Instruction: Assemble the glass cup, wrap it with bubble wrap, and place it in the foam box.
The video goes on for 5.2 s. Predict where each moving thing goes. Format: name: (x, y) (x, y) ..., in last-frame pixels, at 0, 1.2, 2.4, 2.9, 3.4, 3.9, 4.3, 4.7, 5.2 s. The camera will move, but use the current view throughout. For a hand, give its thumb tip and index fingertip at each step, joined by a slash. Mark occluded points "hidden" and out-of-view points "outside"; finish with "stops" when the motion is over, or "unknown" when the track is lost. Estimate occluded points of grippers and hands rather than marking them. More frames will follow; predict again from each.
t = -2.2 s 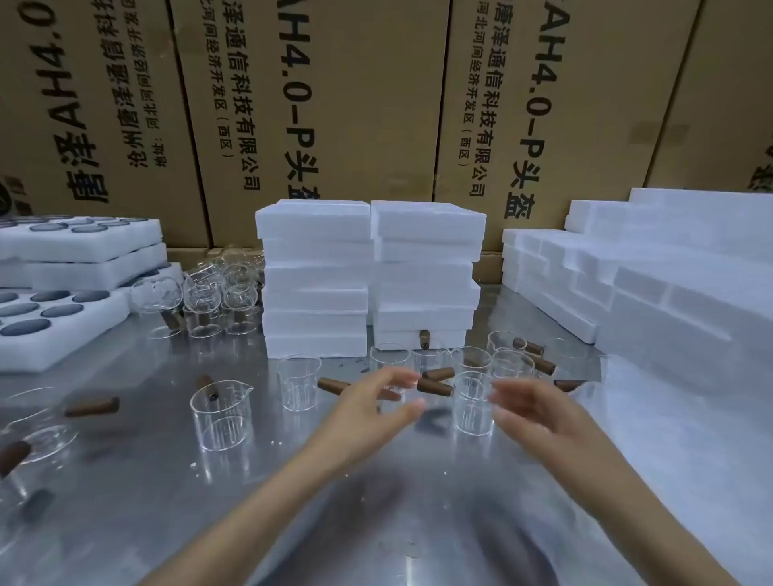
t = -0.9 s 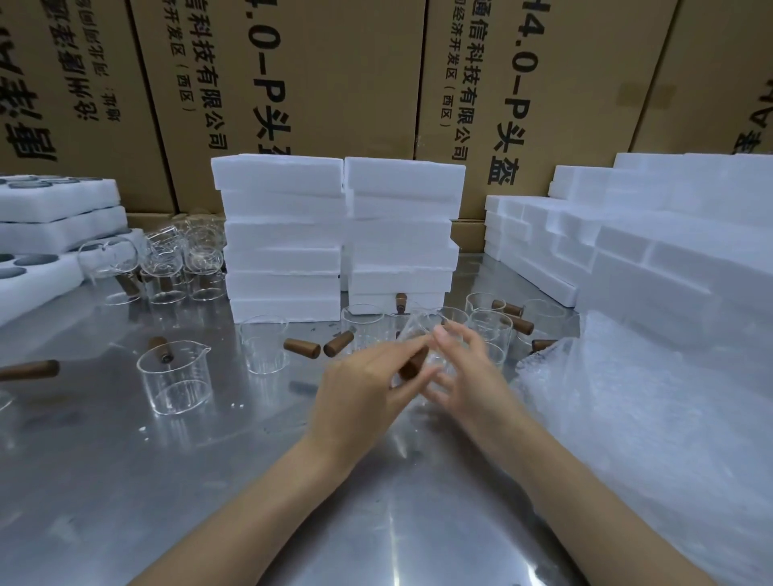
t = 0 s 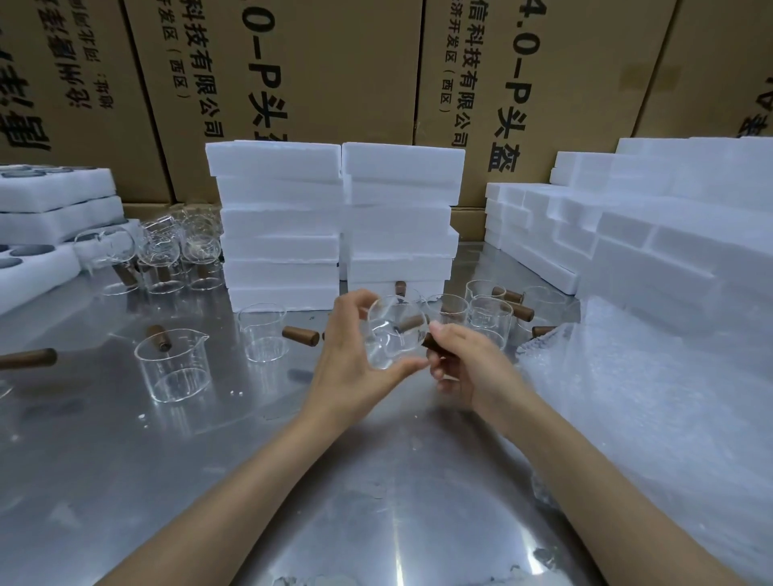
glass cup with wooden handle: (396, 331) (410, 336) (408, 336) (408, 334) (418, 338) (420, 332) (400, 340) (385, 342) (392, 341)
left hand: (435, 363)/(381, 299) (401, 326)/(410, 306) (423, 329)/(421, 317) (451, 350)/(417, 305) (399, 329)/(418, 310) (439, 369)/(422, 305) (417, 304)/(397, 293) (395, 314)/(397, 327) (408, 317)/(406, 310)
right hand: (426, 323)/(425, 345) (446, 321)/(445, 336) (441, 310)/(437, 347) (442, 338)/(446, 366) (444, 343)/(444, 362) (440, 348)/(440, 371) (441, 318)/(428, 362) (401, 349)/(411, 349) (421, 335)/(429, 365)

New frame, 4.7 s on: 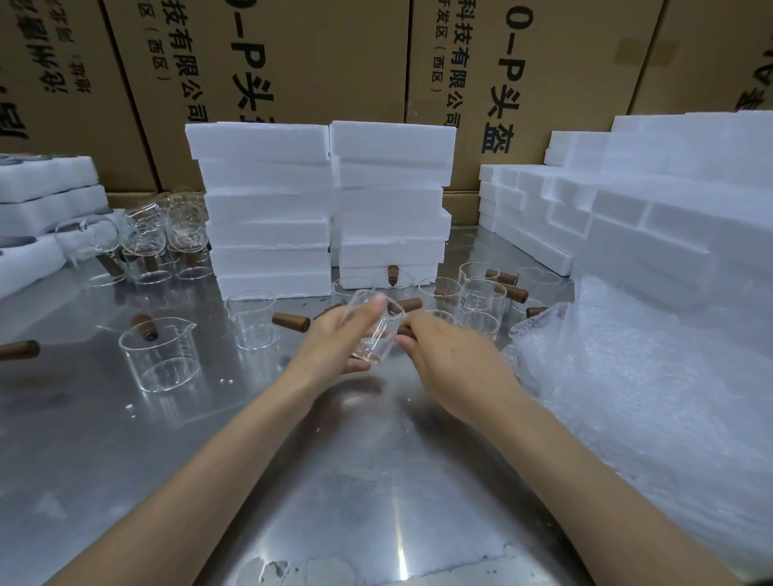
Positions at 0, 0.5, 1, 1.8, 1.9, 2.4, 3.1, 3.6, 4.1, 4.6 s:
glass cup with wooden handle: (376, 325) (382, 323) (364, 307) (395, 308) (397, 307) (402, 291) (416, 294) (400, 301) (400, 293) (399, 342)
left hand: (385, 296)/(388, 310) (398, 299)/(396, 292) (408, 318)/(341, 266) (415, 336)/(397, 260) (419, 338)/(388, 246) (405, 319)/(376, 258) (419, 332)/(374, 255) (407, 325)/(392, 262) (399, 303)/(410, 297) (408, 361)/(392, 314)
right hand: (392, 332)/(403, 332) (412, 318)/(420, 346) (420, 301)/(413, 309) (396, 312)/(423, 293) (398, 313)/(418, 297) (424, 292)/(402, 291) (423, 292)/(401, 300) (393, 319)/(407, 295) (415, 303)/(394, 312) (451, 310)/(438, 317)

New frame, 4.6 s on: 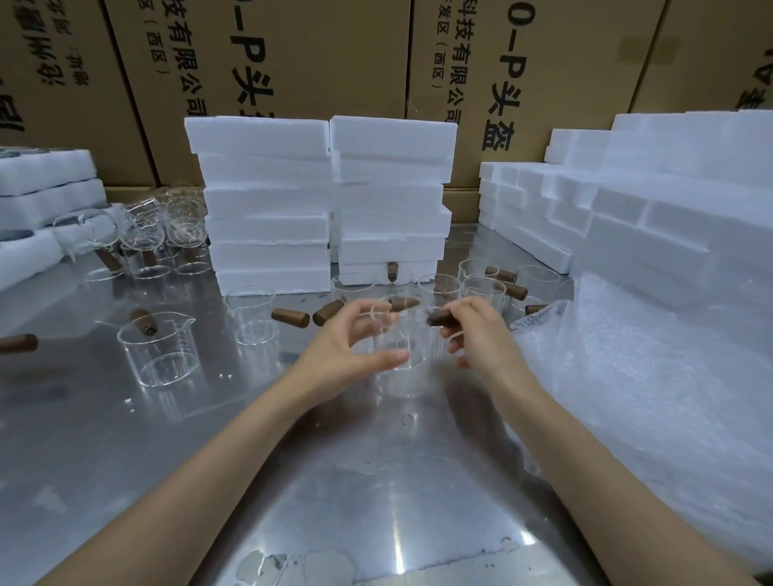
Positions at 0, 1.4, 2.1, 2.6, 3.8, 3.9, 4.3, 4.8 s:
glass cup with wooden handle: (399, 338) (404, 352) (403, 352) (397, 352) (382, 305) (388, 294) (364, 311) (394, 305)
bubble wrap sheet: (644, 381) (629, 294) (371, 243) (346, 265) (373, 306) (373, 302) (364, 302) (415, 314)
left hand: (408, 357)/(392, 311) (413, 376)/(398, 327) (329, 260)/(339, 244) (323, 316)/(338, 268) (346, 297)/(354, 272) (341, 290)/(352, 265) (388, 286)/(405, 273) (355, 249)/(355, 201)
right hand: (450, 306)/(438, 313) (655, 215)/(628, 208) (414, 225)/(432, 222) (421, 312)/(441, 345) (410, 283)/(414, 307) (416, 277)/(416, 302) (388, 303)/(388, 299) (432, 301)/(415, 293)

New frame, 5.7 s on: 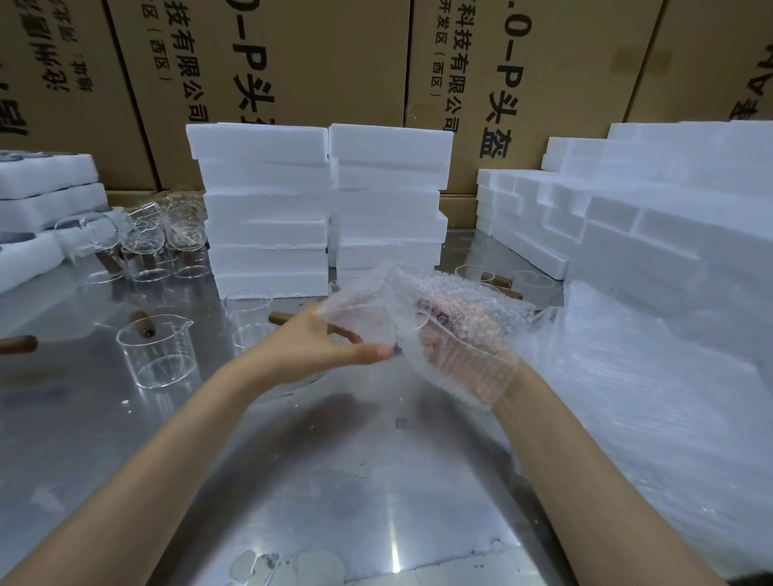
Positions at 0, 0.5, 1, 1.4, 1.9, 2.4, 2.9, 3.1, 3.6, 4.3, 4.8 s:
glass cup with wooden handle: (393, 317) (397, 314) (383, 315) (339, 298) (377, 354) (378, 363) (380, 364) stops
bubble wrap sheet: (423, 326) (424, 326) (413, 321) (364, 256) (411, 305) (377, 332) (374, 340) (377, 352) (382, 355) (379, 354) (391, 363)
left hand: (393, 354)/(387, 308) (383, 343)/(382, 266) (399, 344)/(382, 289) (366, 299)/(359, 292) (397, 388)/(397, 337) (403, 380)/(412, 325) (402, 361)/(412, 322) (405, 368)/(420, 337) (382, 326)/(373, 341) (377, 335)/(365, 351) (338, 244)/(347, 244)
right hand: (426, 324)/(419, 320) (453, 331)/(447, 329) (430, 292)/(419, 292) (473, 254)/(484, 255) (440, 290)/(435, 296) (394, 319)/(388, 313) (391, 316)/(391, 337) (392, 341)/(373, 333) (399, 344)/(375, 352) (394, 350)/(371, 343) (441, 237)/(420, 216)

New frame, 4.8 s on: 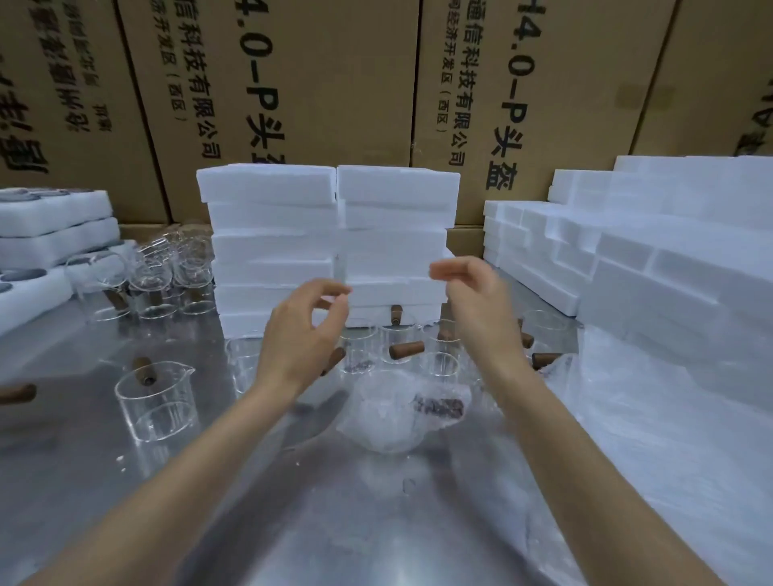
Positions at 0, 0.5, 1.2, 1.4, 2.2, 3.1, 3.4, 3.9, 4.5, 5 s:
glass cup with wooden handle: (391, 413) (391, 413) (391, 413) (391, 413) (391, 413) (391, 413) (391, 413) (412, 438) (355, 371) (352, 382)
bubble wrap sheet: (397, 411) (397, 411) (397, 411) (397, 411) (397, 411) (397, 411) (397, 411) (408, 438) (357, 371) (357, 381)
white foam box lid: (399, 186) (398, 186) (420, 183) (419, 213) (397, 327) (410, 365) (357, 297) (291, 251) (300, 258) (376, 310)
white foam box base: (399, 216) (397, 214) (418, 217) (418, 252) (398, 379) (360, 439) stops
left hand: (344, 292)/(353, 291) (366, 208)/(343, 188) (365, 209)/(341, 171) (352, 244)/(337, 201) (344, 357)/(310, 360) (359, 402)/(349, 348) (312, 340)/(322, 325) (243, 310)/(290, 313) (263, 318)/(291, 307) (324, 364)/(321, 316)
right hand: (450, 285)/(427, 264) (431, 181)/(474, 191) (455, 185)/(481, 193) (463, 214)/(489, 219) (434, 337)/(472, 318) (444, 371)/(486, 360) (452, 358)/(473, 368) (400, 442)/(392, 387) (331, 376)/(338, 338) (482, 287)/(466, 276)

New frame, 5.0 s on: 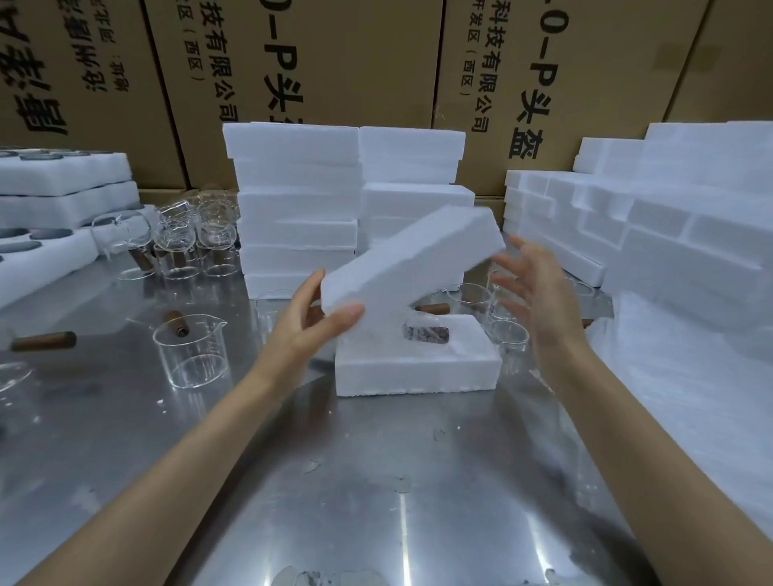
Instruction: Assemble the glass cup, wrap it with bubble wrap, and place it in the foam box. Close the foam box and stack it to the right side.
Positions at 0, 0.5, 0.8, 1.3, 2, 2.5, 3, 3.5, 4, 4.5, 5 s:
white foam box lid: (413, 260) (414, 313) (414, 319) (414, 322) (489, 222) (562, 193) (570, 216) (552, 226) (539, 248) (522, 239) (517, 235)
white foam box base: (417, 360) (417, 360) (417, 360) (418, 382) (545, 252) (573, 222) (574, 240) (560, 246) (550, 264) (538, 255) (521, 252)
left hand: (360, 313)/(351, 271) (366, 333)/(349, 267) (366, 339)/(351, 274) (367, 334)/(367, 284) (434, 208)/(384, 288) (531, 181)/(499, 209) (559, 211)/(524, 225) (531, 243)/(514, 241) (511, 264)/(495, 266) (511, 272)/(503, 280) (523, 260)/(503, 275)
right hand: (517, 243)/(499, 234) (469, 291)/(476, 283) (473, 300)/(476, 279) (472, 309)/(476, 280) (558, 205)/(558, 160) (602, 193)/(599, 195) (605, 209)/(599, 210) (585, 216)/(583, 218) (572, 243)/(577, 234) (537, 248)/(526, 229) (533, 249)/(526, 218)

